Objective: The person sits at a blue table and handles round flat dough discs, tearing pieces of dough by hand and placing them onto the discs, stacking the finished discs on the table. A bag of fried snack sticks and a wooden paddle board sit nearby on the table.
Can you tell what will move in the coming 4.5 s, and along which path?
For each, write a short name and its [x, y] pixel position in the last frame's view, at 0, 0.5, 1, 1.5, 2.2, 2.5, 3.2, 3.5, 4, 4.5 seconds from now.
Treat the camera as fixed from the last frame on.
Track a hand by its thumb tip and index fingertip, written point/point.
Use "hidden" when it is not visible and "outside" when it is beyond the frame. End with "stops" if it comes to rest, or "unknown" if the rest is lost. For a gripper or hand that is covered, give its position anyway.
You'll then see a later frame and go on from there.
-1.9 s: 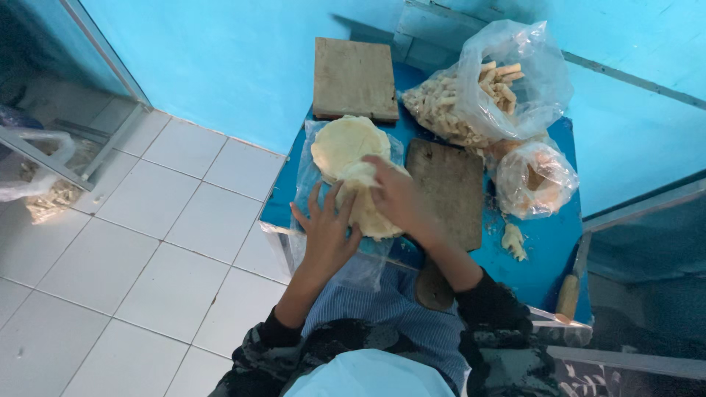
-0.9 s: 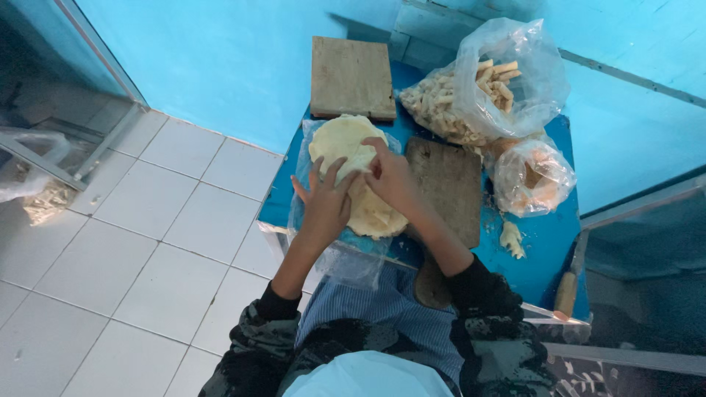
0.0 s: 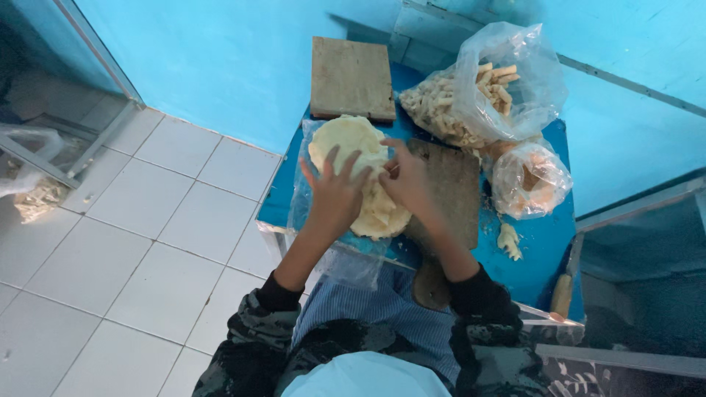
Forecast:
torn thin dough sheet: [375, 176] [381, 180] [390, 185] [404, 197] [401, 230] [411, 227] [400, 243] [434, 202] [425, 237] [549, 128]
left hand: [358, 188]/[365, 171] [374, 183]/[371, 170] [365, 174]/[363, 174] [380, 190]/[386, 168] [379, 203]/[395, 194] [383, 192]/[383, 191] [395, 184]/[397, 182] [409, 205]/[424, 191] [395, 230]/[401, 204] [374, 217]/[374, 205]
right hand: [379, 175]/[383, 142] [394, 184]/[397, 152] [417, 196]/[428, 167] [425, 211]/[438, 183] [422, 232]/[422, 211] [437, 231]/[442, 213] [428, 227]/[433, 207] [452, 204]/[455, 181] [447, 223]/[443, 215] [575, 104]/[593, 98]

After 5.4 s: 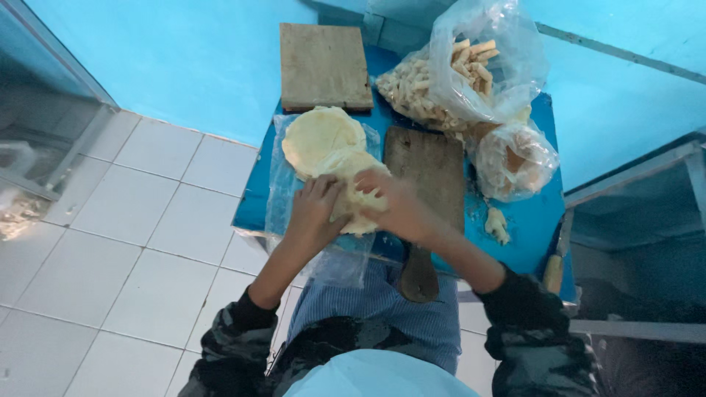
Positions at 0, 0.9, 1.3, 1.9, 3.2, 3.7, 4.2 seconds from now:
thick stack of dough discs: [353, 193] [357, 193] [357, 188] [361, 181] [431, 175] [418, 189] [409, 203]
small dough scrap: hidden hidden [339, 184] [434, 197] hidden hidden hidden
left hand: [348, 220]/[344, 186] [340, 214]/[332, 180] [333, 208]/[333, 180] [336, 200]/[325, 166] [391, 200]/[378, 189] [393, 218]/[388, 210] [398, 225]/[386, 208]
right hand: [368, 204]/[367, 183] [358, 196]/[339, 177] [356, 210]/[338, 190] [456, 199]/[456, 181] [507, 192]/[523, 166] [401, 227]/[429, 200] [399, 233]/[422, 206]

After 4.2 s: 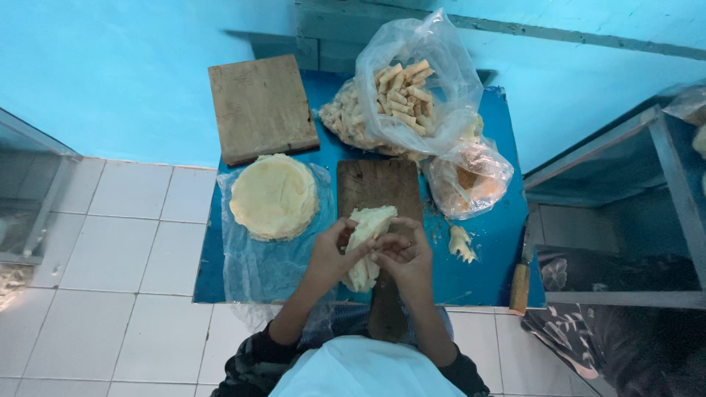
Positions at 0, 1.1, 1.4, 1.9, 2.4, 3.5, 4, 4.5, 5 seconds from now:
thick stack of dough discs: [367, 245] [381, 230] [364, 234] [349, 235] [346, 240] [341, 245] stops
thin round dough sheet: hidden hidden hidden hidden [360, 232] [404, 262] [388, 228] [379, 222] [384, 221]
left hand: [372, 245]/[358, 229] [367, 252]/[352, 219] [346, 231]/[331, 219] [331, 233]/[312, 216] [347, 253]/[346, 221] [380, 248]/[382, 236] [376, 197]/[372, 195] [337, 208]/[346, 192] [335, 214]/[337, 189]
right hand: [374, 255]/[393, 222] [381, 238]/[402, 212] [388, 242]/[409, 217] [367, 251]/[377, 216] [381, 240]/[378, 215] [408, 280]/[415, 223] [415, 212]/[420, 181] [410, 213]/[416, 185] [417, 203]/[418, 173]

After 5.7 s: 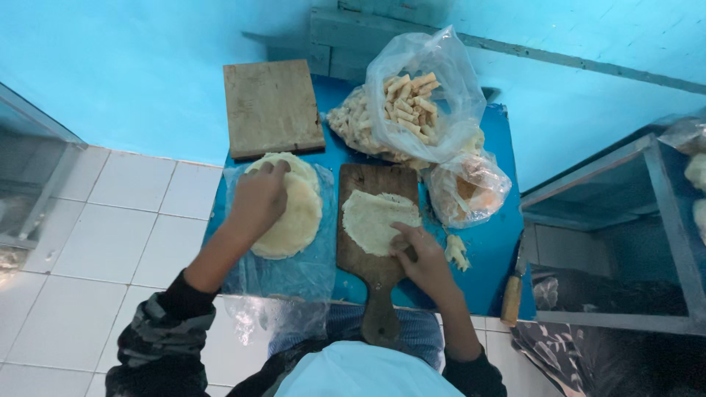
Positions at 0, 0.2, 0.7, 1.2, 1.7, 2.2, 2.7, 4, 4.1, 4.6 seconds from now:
thin stack of dough discs: hidden hidden hidden hidden hidden hidden [287, 218] [323, 274] [348, 282] [341, 257]
left hand: [278, 186]/[284, 166] [304, 190]/[304, 171] [366, 208]/[363, 192] [354, 192]/[353, 177] [304, 229]/[297, 213] [277, 205]/[268, 188] [296, 235]/[297, 230] [275, 213]/[281, 189] [277, 212]/[281, 188] outside/[207, 394]
right hand: [395, 253]/[393, 226] [394, 251]/[389, 230] [403, 213]/[400, 186] [403, 199]/[402, 175] [385, 239]/[382, 210] [364, 241]/[361, 218] [331, 243]/[321, 201] [360, 273]/[334, 253] [371, 265]/[354, 234] [539, 338]/[647, 333]

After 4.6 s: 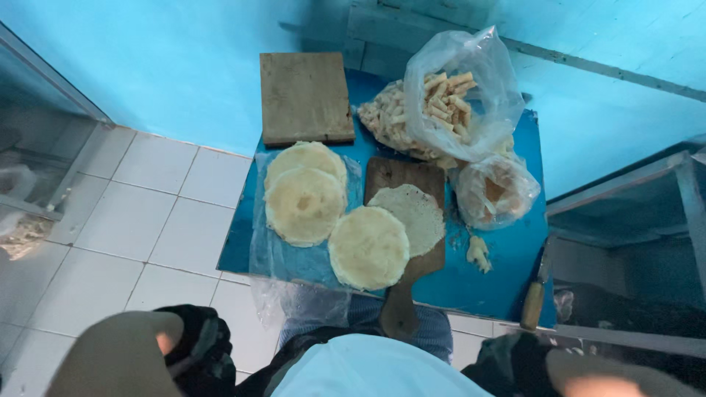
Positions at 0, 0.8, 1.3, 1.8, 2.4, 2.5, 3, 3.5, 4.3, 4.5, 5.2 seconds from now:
thin stack of dough discs: [368, 247] [369, 241] [369, 241] [364, 251] [367, 250] [368, 251] [365, 250] [370, 249] [311, 231] [299, 218] [299, 218]
thin round dough sheet: hidden hidden hidden [366, 238] [383, 235] [387, 233] [405, 225] [446, 226] [457, 253] [430, 254] [412, 187]
left hand: outside/[234, 366] [297, 260]/[302, 254] [339, 268]/[334, 258] [340, 268]/[336, 252] [346, 267]/[348, 243] [346, 267]/[348, 245] [363, 264]/[366, 236] [371, 236]/[375, 214] [328, 208]/[328, 191] [369, 219]/[374, 193] [388, 199]/[391, 199]
right hand: [567, 342]/[688, 343] [354, 286]/[339, 248] [350, 270]/[341, 236] [378, 251]/[378, 218] [417, 239]/[428, 210] [424, 237]/[436, 208] [446, 231]/[458, 206] [487, 226]/[513, 205] [492, 239]/[511, 214] [468, 244]/[478, 216] [450, 213]/[457, 196]

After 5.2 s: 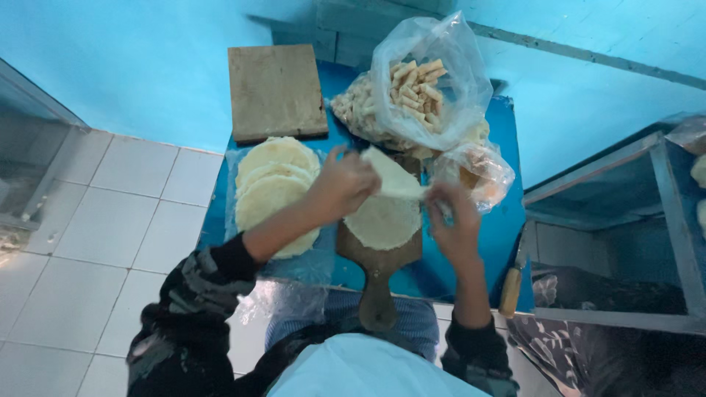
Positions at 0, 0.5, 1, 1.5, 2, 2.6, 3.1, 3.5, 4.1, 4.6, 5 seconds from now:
thin stack of dough discs: [276, 214] [276, 214] [276, 214] [276, 214] [276, 214] [276, 214] [276, 214] [276, 214] [286, 221] [340, 210] [350, 213]
thin round dough sheet: [390, 179] [386, 192] [385, 205] [381, 208] [379, 209] [380, 209] [382, 209] [382, 219] stops
left hand: [368, 193]/[371, 192] [362, 221]/[363, 217] [352, 240]/[358, 236] [349, 244]/[357, 239] [355, 212]/[356, 206] [359, 181]/[359, 173] [368, 195]/[365, 184] [357, 180]/[355, 170] [285, 201]/[285, 189] [336, 195]/[340, 181] [348, 197]/[349, 181]
right hand: [431, 203]/[436, 186] [398, 235]/[398, 215] [400, 247]/[397, 231] [408, 203]/[399, 171] [393, 194]/[386, 171] [390, 189]/[388, 166] [390, 184]/[392, 161] [382, 218]/[383, 177] [378, 201]/[378, 178] [361, 216]/[361, 174] [369, 202]/[369, 167]

